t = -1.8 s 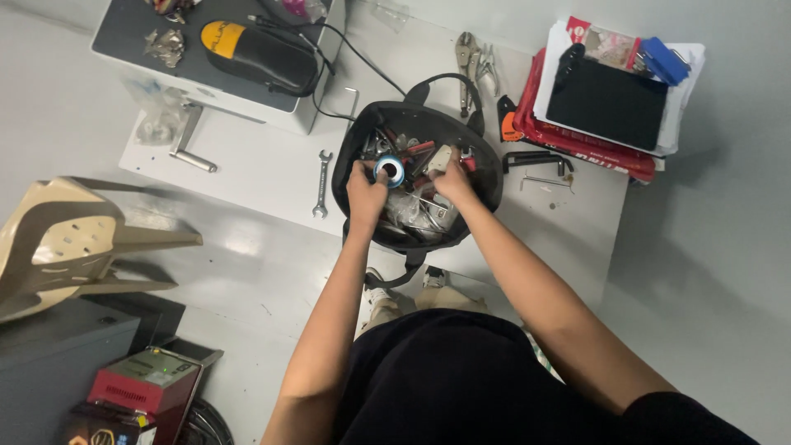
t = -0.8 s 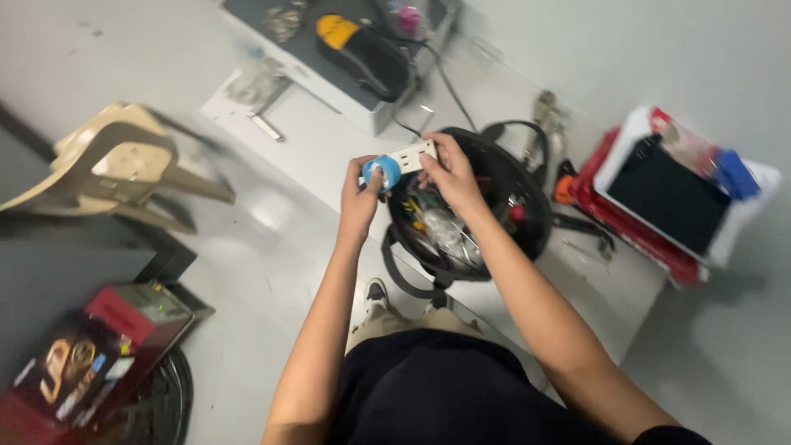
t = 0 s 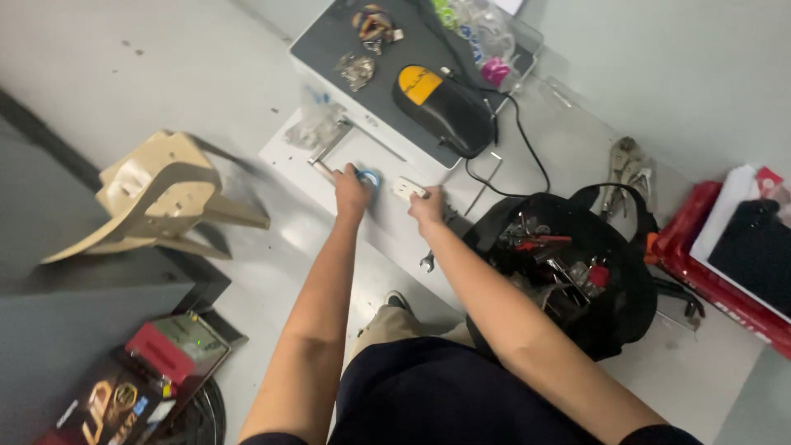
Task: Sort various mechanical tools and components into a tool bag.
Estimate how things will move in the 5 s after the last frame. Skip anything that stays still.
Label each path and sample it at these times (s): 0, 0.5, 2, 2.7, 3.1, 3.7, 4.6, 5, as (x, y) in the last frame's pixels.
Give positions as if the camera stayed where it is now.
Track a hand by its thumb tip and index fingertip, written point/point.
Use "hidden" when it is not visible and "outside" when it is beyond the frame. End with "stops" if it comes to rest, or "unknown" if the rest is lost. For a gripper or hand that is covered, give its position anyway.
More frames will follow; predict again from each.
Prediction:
blue tape roll: (367, 179) (369, 163) (349, 162) stops
white electrical outlet: (409, 189) (400, 172) (378, 170) stops
silver pliers: hidden hidden (538, 239) (566, 230) (607, 234) (599, 166) (623, 167) (619, 177)
left hand: (362, 181)/(355, 171) (364, 172)/(353, 156) (514, 245)/(522, 246) (549, 252)/(569, 234) (561, 242)/(576, 222) (580, 204)/(600, 187) (538, 193)/(555, 190) (468, 225)/(475, 214)
right hand: (410, 194)/(418, 189) (404, 184)/(420, 175) (563, 236)/(558, 234) (570, 252)/(546, 239) (599, 245)/(589, 266) (579, 177)/(627, 176) (619, 173)/(635, 168) (574, 213)/(568, 205)

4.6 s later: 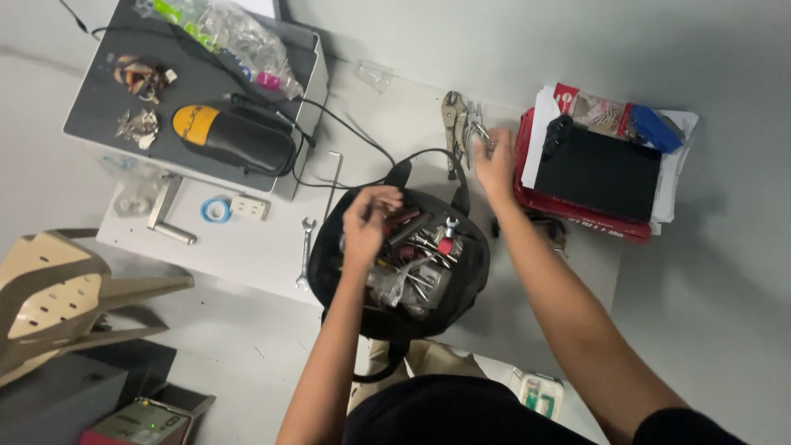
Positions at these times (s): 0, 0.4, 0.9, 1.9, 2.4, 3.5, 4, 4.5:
silver pliers: (482, 133) (468, 158) stops
green and yellow screwdriver: hidden hidden hidden (363, 284) (300, 263) (275, 226) (290, 224) (264, 251)
green and yellow screwdriver: (356, 264) (356, 264) (356, 264) (367, 261) (364, 252) (285, 225) (312, 215) (299, 230)
left hand: (381, 200)/(394, 192) (349, 244)/(354, 231) (343, 256)/(333, 235) (356, 281)/(345, 261) (278, 250)/(284, 230) (283, 246)/(263, 215) (293, 239)/(281, 222) (269, 229)/(268, 221)
right hand: (477, 143)/(490, 133) (418, 209)/(407, 205) (367, 224)/(366, 201) (390, 261)/(382, 230) (377, 244)/(382, 218) (291, 235)/(283, 225) (311, 222)/(316, 212) (300, 201)/(300, 192)

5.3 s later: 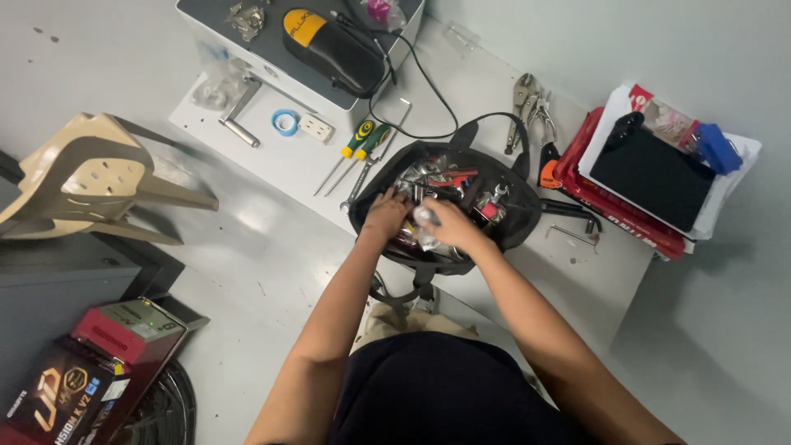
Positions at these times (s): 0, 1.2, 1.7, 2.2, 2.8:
clear plastic bag of parts: (428, 226) (445, 231) stops
right hand: (424, 225)/(423, 204) (464, 219)/(467, 202) (464, 223)/(476, 201) (464, 223)/(474, 203) (464, 224)/(472, 206)

